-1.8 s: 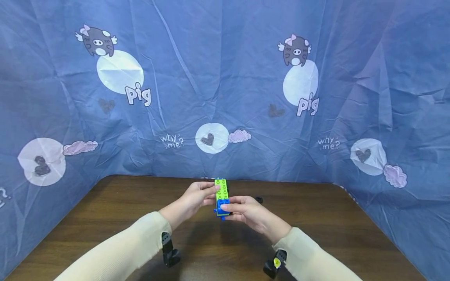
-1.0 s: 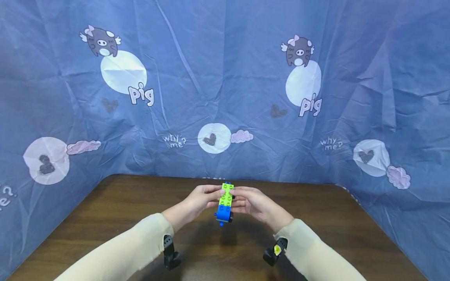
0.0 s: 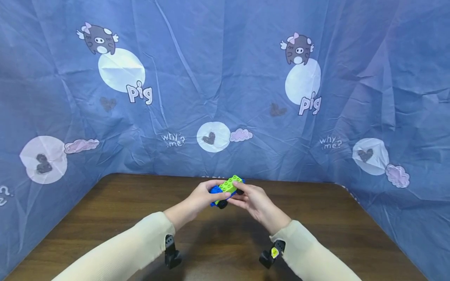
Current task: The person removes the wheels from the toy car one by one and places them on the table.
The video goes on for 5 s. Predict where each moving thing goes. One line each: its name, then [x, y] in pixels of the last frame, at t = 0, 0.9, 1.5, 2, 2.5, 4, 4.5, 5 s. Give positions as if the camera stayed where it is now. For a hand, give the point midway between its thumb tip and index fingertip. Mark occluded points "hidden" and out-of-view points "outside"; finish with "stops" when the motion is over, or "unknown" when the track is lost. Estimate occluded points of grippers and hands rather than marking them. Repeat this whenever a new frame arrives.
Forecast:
right hand: [230, 181] [234, 183] [231, 186] [235, 190] [234, 192] [232, 189] [234, 191] [234, 192]

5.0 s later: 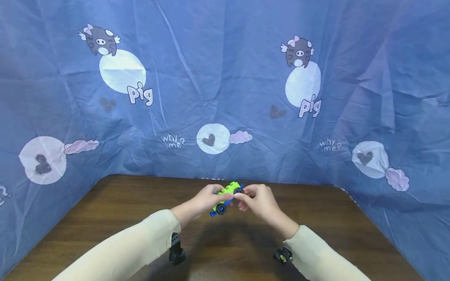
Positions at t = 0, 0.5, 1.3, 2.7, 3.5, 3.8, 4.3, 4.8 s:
black toy wheel: [238, 191] [239, 188] [242, 183] [263, 183] [272, 196] [273, 199] stops
right hand: [234, 194] [236, 193] [240, 184] [261, 183] [268, 195] stops

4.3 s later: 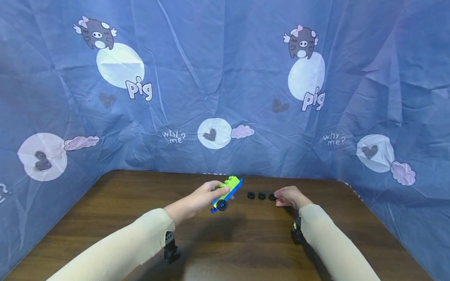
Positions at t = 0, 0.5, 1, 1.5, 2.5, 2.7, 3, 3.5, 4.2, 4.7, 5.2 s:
green and blue toy car: [227, 193] [229, 193] [232, 192] [231, 190] [235, 183] stops
black toy wheel: [222, 205] [224, 205] [228, 206] [227, 202] [229, 196] [230, 196] [231, 197] [230, 197] [231, 197] [233, 195] [240, 192]
left hand: [227, 187] [229, 187] [232, 186] [230, 183] [231, 178] [233, 179] [235, 181] [232, 181] stops
right hand: [271, 193] [273, 193] [273, 192] [259, 190] [227, 199] [227, 200] [227, 200] [227, 200] [228, 199] [231, 192] [238, 188]

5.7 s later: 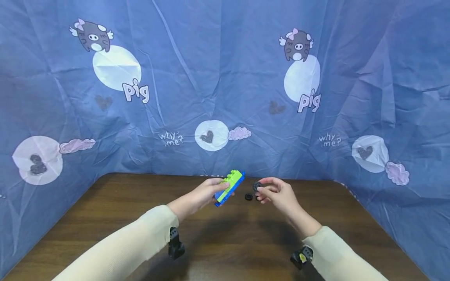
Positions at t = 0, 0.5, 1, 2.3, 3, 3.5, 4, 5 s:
black toy wheel: [257, 186] [274, 186] [282, 194] [282, 199] hidden hidden hidden hidden
left hand: [228, 182] [228, 184] [228, 186] [226, 184] [224, 187] [225, 188] [230, 190] [217, 181]
right hand: [255, 184] [271, 183] [278, 192] [282, 195] [274, 185] [254, 184] [243, 189] [246, 182]

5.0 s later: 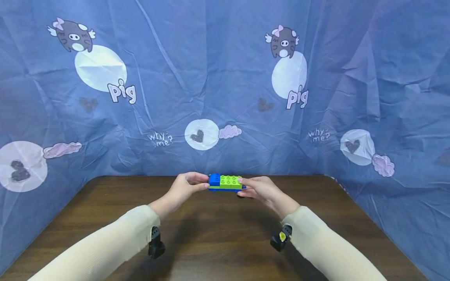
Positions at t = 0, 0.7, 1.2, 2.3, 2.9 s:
green and blue toy car: [226, 183] [217, 180] [213, 183] [209, 194] [210, 193]
left hand: [208, 180] [201, 176] [200, 180] [196, 190] [196, 190]
right hand: [237, 180] [227, 177] [223, 182] [219, 190] [219, 189]

